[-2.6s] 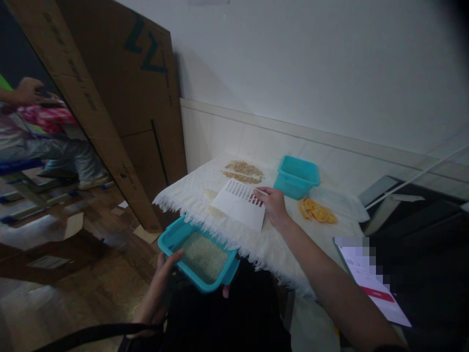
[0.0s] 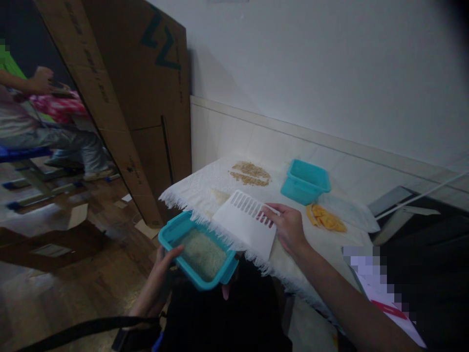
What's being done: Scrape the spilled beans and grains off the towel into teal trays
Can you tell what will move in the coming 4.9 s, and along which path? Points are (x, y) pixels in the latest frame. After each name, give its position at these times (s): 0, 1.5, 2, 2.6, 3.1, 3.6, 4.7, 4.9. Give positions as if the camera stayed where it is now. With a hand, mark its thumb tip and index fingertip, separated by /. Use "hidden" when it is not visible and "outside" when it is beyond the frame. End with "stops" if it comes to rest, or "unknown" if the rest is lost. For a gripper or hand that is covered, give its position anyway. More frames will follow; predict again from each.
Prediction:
white slotted scraper: (245, 222) (249, 200) (247, 202) (238, 200) (227, 194) (215, 199) (219, 232) (226, 221)
small pile of rice: (220, 198) (220, 198) (219, 197) (215, 203) (215, 206) (209, 206) (210, 202) (210, 202)
right hand: (257, 205)/(260, 206) (261, 187)/(265, 187) (259, 190)/(262, 191) (249, 188)/(252, 189) (236, 193)/(231, 188) (226, 203)/(219, 197) (246, 242)/(230, 234) (245, 229)/(232, 222)

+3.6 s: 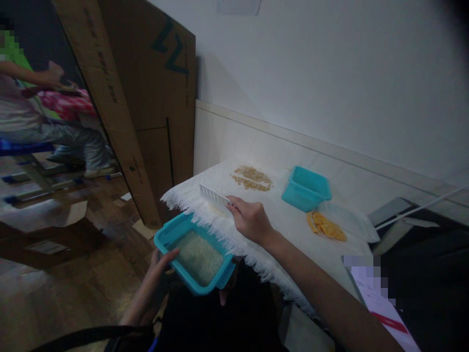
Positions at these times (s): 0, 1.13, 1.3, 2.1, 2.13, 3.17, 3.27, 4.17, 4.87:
white slotted scraper: (217, 201) (222, 234) (229, 224) (212, 209) (210, 212) (221, 183) (221, 184) (208, 193) (220, 197)
teal tray with rice: (196, 253) (196, 251) (195, 248) (190, 245) (190, 245) (193, 251) stops
small pile of rice: (212, 208) (214, 204) (214, 204) (208, 205) (208, 205) (218, 200) (217, 200) (206, 202) (210, 210)
left hand: (180, 246)/(172, 243) (182, 239)/(175, 237) (182, 238)/(174, 237) (176, 235)/(170, 233) (175, 235)/(170, 232) (179, 241)/(170, 239) stops
right hand: (228, 206)/(221, 199) (248, 246)/(233, 237) (248, 233)/(235, 225) (229, 217)/(218, 210) (227, 219)/(216, 213) (230, 179)/(225, 175) (229, 181)/(224, 177) (219, 197)/(212, 192) (234, 203)/(227, 198)

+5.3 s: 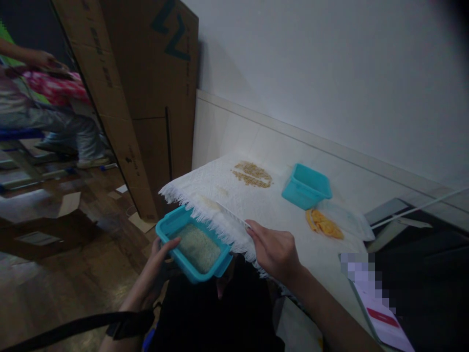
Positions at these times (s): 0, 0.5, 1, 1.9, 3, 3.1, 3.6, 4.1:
white slotted scraper: (232, 220) (231, 204) (223, 208) (206, 197) (214, 194) (211, 199) (194, 219) (196, 207)
teal tray with rice: (194, 244) (191, 242) (188, 240) (184, 235) (187, 239) (187, 238) stops
small pile of rice: (210, 203) (209, 203) (205, 202) (197, 199) (203, 202) (202, 205) hidden hidden
left hand: (180, 236)/(171, 233) (177, 232)/(169, 230) (174, 230)/(166, 228) (168, 226)/(162, 225) (173, 230)/(166, 228) (173, 230)/(165, 227) (173, 228)/(166, 227) (171, 226)/(163, 224)
right hand: (253, 231)/(240, 223) (250, 211)/(241, 206) (242, 218)/(232, 210) (221, 203)/(212, 198) (229, 199)/(221, 197) (227, 207)/(218, 204) (224, 238)/(205, 230) (212, 216)/(199, 208)

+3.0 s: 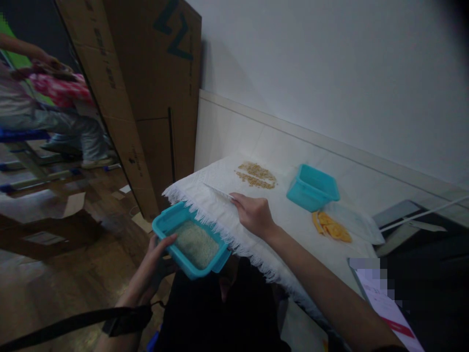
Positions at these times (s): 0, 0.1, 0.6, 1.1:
white slotted scraper: (219, 196) (216, 201) (200, 223) (201, 209)
right hand: (234, 201)/(226, 199) (233, 210)/(223, 207) (231, 242)/(211, 234) (217, 218)/(204, 211)

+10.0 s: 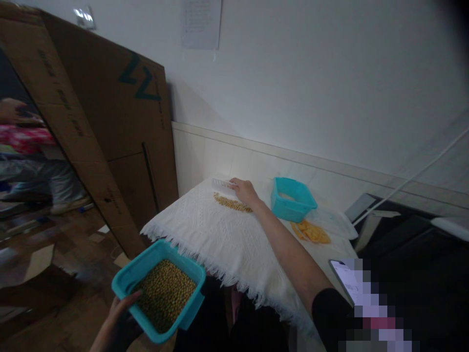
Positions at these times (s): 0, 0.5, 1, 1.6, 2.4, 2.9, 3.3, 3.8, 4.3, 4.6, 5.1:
white slotted scraper: (224, 188) (218, 196) (231, 194) (242, 201) (226, 208) (210, 194) (210, 203) (248, 194) (253, 193) (251, 197) (251, 206)
teal tray with soybeans: hidden (165, 286) (175, 290) (182, 291) (183, 291) (181, 294) (180, 293) (179, 291) (181, 291) stops
pile of soybeans: (232, 203) (225, 204) (223, 213) (227, 212) (221, 214) (225, 217) stops
right hand: (232, 186)/(227, 185) (228, 197)/(222, 199) (242, 194)/(235, 191) (260, 205)/(254, 202) (243, 219)/(234, 215) (219, 190)/(213, 187) (221, 200)/(212, 199) (258, 193)/(251, 190) (262, 196)/(258, 193) (262, 203)/(257, 200) (263, 209)/(256, 203)

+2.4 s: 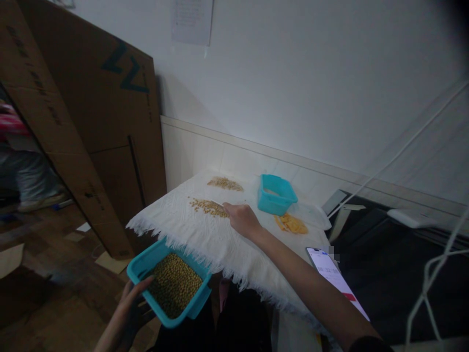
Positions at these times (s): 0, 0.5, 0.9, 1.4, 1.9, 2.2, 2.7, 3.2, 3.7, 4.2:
white slotted scraper: (215, 202) (199, 189) (198, 198) (236, 189) (240, 189) (239, 193) (238, 200) (257, 220) (252, 224) (245, 223)
teal tray with soybeans: (171, 283) (169, 285) (168, 285) (166, 282) (168, 283) (167, 283) (171, 281) (175, 283) (177, 283) (180, 284)
left hand: (155, 273)/(148, 270) (151, 275)/(145, 272) (150, 276)/(144, 273) (151, 274)/(145, 271) (154, 275)/(147, 270) (153, 275)/(145, 270) (155, 274)/(150, 270) (161, 274)/(155, 270) (162, 274)/(157, 269) (166, 273)/(159, 271)
right hand: (231, 212)/(222, 209) (207, 185)/(202, 182) (209, 195)/(201, 194) (245, 188)/(239, 186) (249, 191)/(245, 188) (248, 197)/(244, 195) (249, 203)/(243, 198) (269, 225)/(261, 223) (267, 231)/(257, 228) (261, 229)/(252, 225)

